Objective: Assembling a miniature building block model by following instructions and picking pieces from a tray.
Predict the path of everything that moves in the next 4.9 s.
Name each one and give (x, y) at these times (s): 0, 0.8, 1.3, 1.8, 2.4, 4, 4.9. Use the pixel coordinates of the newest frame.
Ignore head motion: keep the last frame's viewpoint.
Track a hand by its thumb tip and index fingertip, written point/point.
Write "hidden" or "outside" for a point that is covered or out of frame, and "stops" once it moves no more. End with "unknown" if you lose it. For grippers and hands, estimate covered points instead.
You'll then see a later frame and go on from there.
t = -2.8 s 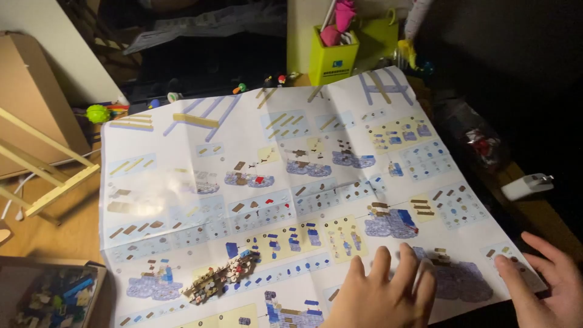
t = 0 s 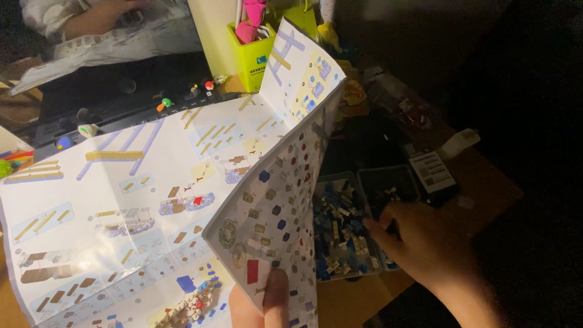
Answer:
large printed instruction sheet: hidden (196, 231) (195, 232) (200, 230) (196, 230) (232, 231) (231, 230)
clear plastic tray of blocks: (360, 221) (363, 224) (367, 224) (382, 224) (408, 216) (495, 148) (340, 222)
right hand: (367, 224)/(384, 231) (368, 232)/(384, 240) (381, 234)/(395, 243) (392, 230)/(405, 242) (427, 227)/(440, 242) (514, 143)/(528, 141) (347, 229)/(363, 238)

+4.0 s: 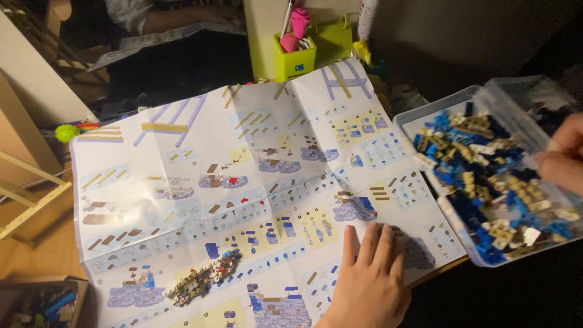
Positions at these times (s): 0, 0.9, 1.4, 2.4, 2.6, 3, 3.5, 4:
large printed instruction sheet: (260, 210) (257, 210) (257, 210) (236, 198) (240, 189) (245, 186) (249, 187) (264, 207)
clear plastic tray of blocks: (515, 164) (359, 213) (368, 222) (393, 222) (393, 222) (389, 221) stops
left hand: (415, 292)/(401, 244) (379, 307)/(375, 285) unknown
right hand: (533, 161)/(547, 160) (365, 221)/(379, 230) (376, 227)/(390, 238) (401, 237)/(419, 245) (400, 239)/(419, 247) (397, 237)/(415, 244) (393, 237)/(413, 243) (390, 236)/(407, 240)

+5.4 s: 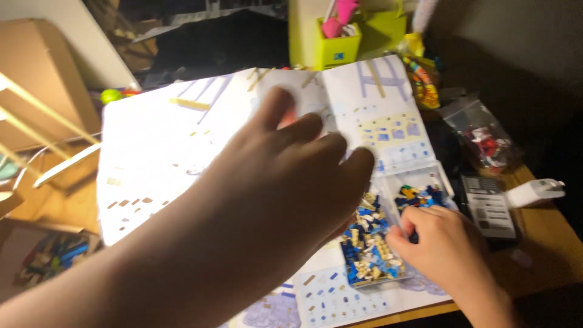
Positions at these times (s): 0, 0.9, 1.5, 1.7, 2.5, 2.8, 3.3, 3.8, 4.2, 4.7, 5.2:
clear plastic tray of blocks: (394, 223) (397, 225) (389, 227) (390, 225) (313, 170) (268, 147) (220, 131) (192, 135) (184, 136) stops
left hand: (348, 188)/(335, 189) outside/(193, 322) (247, 316)/(236, 290) (263, 317)/(250, 290) (270, 308)/(275, 295) (281, 305)/(288, 297) (284, 302)/(288, 291) (284, 307)/(288, 295) (279, 309)/(285, 296) (243, 309)/(252, 292) (200, 278)/(188, 242)
right hand: (396, 231)/(415, 241) (399, 236)/(418, 247) (393, 234)/(409, 247) (396, 232)/(410, 246) (319, 175)/(334, 187) (270, 151)/(284, 165) (221, 134)/(233, 145) (190, 141)/(201, 149) (176, 142)/(195, 150) (273, 176)/(286, 192) (271, 293)/(270, 241)

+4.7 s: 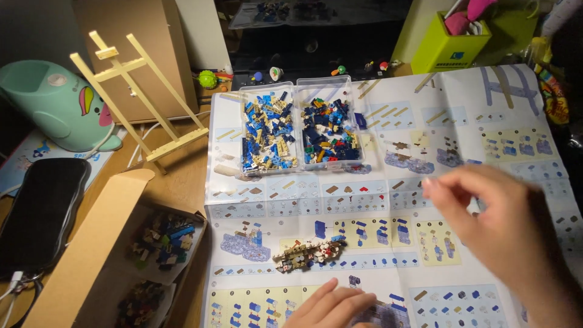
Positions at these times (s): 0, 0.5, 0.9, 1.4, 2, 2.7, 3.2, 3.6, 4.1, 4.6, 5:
partly built block model: (310, 254) (310, 254) (319, 260) (371, 268) (350, 264) (357, 261) (362, 267) (356, 275) (364, 286) (370, 288) (372, 289)
left hand: (382, 327)/(377, 306) (318, 282)/(310, 243) (322, 271)/(324, 248) (359, 268)/(370, 253) (323, 276)/(327, 247) (321, 275)/(320, 244) (324, 276)/(325, 251) (328, 287)/(333, 245) (359, 278)/(360, 264) (360, 269)/(343, 274) (360, 277)/(351, 265)
right hand: (422, 187)/(431, 206) (381, 306)/(386, 251) (378, 307)/(384, 252) (395, 293)/(394, 249) (381, 277)/(378, 252) (390, 271)/(393, 243) (399, 273)/(401, 251) (386, 276)/(378, 256) (381, 285)/(379, 265) (378, 287)/(375, 269) (380, 288)/(377, 271)

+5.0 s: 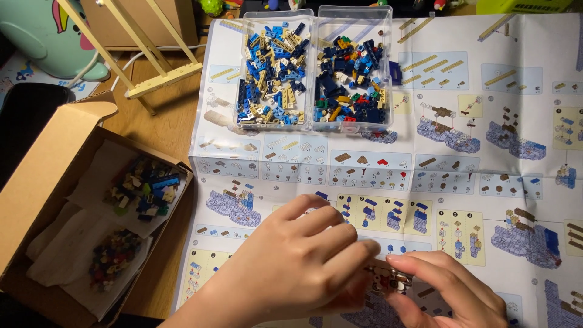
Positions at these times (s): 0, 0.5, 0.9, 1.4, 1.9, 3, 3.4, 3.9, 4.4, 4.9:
partly built block model: (381, 274) (352, 251) (358, 251) (356, 252) (352, 248) (352, 246) (352, 242) (351, 245) (382, 199) (418, 125)
left hand: (371, 266)/(361, 248) (328, 268)/(333, 237) (341, 268)/(344, 231) (338, 265)/(342, 230) (332, 259)/(335, 228) (332, 259)/(333, 231) (326, 250)/(331, 229) (327, 249)/(332, 232) (351, 217)/(359, 186) (375, 146)/(384, 106)
right hand: (392, 278)/(391, 256) (382, 271)/(386, 241) (391, 271)/(394, 237) (394, 271)/(396, 252) (386, 262)/(388, 246) (378, 262)/(383, 245) (382, 257)/(386, 239) (384, 263)/(388, 246) (419, 212)/(431, 178) (467, 141)/(493, 110)

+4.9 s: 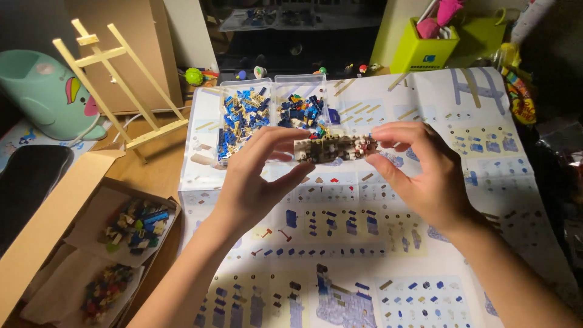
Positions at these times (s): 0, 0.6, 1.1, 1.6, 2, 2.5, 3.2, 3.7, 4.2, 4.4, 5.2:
partly built block model: (335, 149) (304, 135) (282, 131) (261, 136) (289, 149) (345, 197) (339, 213) (324, 213) (326, 210) stops
left hand: (309, 166)/(308, 137) (280, 158)/(271, 132) (260, 154)/(247, 135) (227, 152)/(221, 136) (262, 167)/(250, 144) (315, 192)/(313, 173) (313, 204)/(325, 196) (316, 204)/(310, 201) (317, 200)/(316, 193) (317, 199)/(318, 192) (317, 199)/(312, 190)
right hand: (371, 157)/(379, 135) (406, 157)/(402, 154) (411, 217)/(400, 209) (404, 240)/(407, 273) (369, 235)/(387, 247) (375, 222)/(366, 199) (346, 242)/(349, 212) (331, 240)/(336, 212) (334, 239)/(338, 214) (335, 238)/(336, 215) (337, 234)/(340, 205)

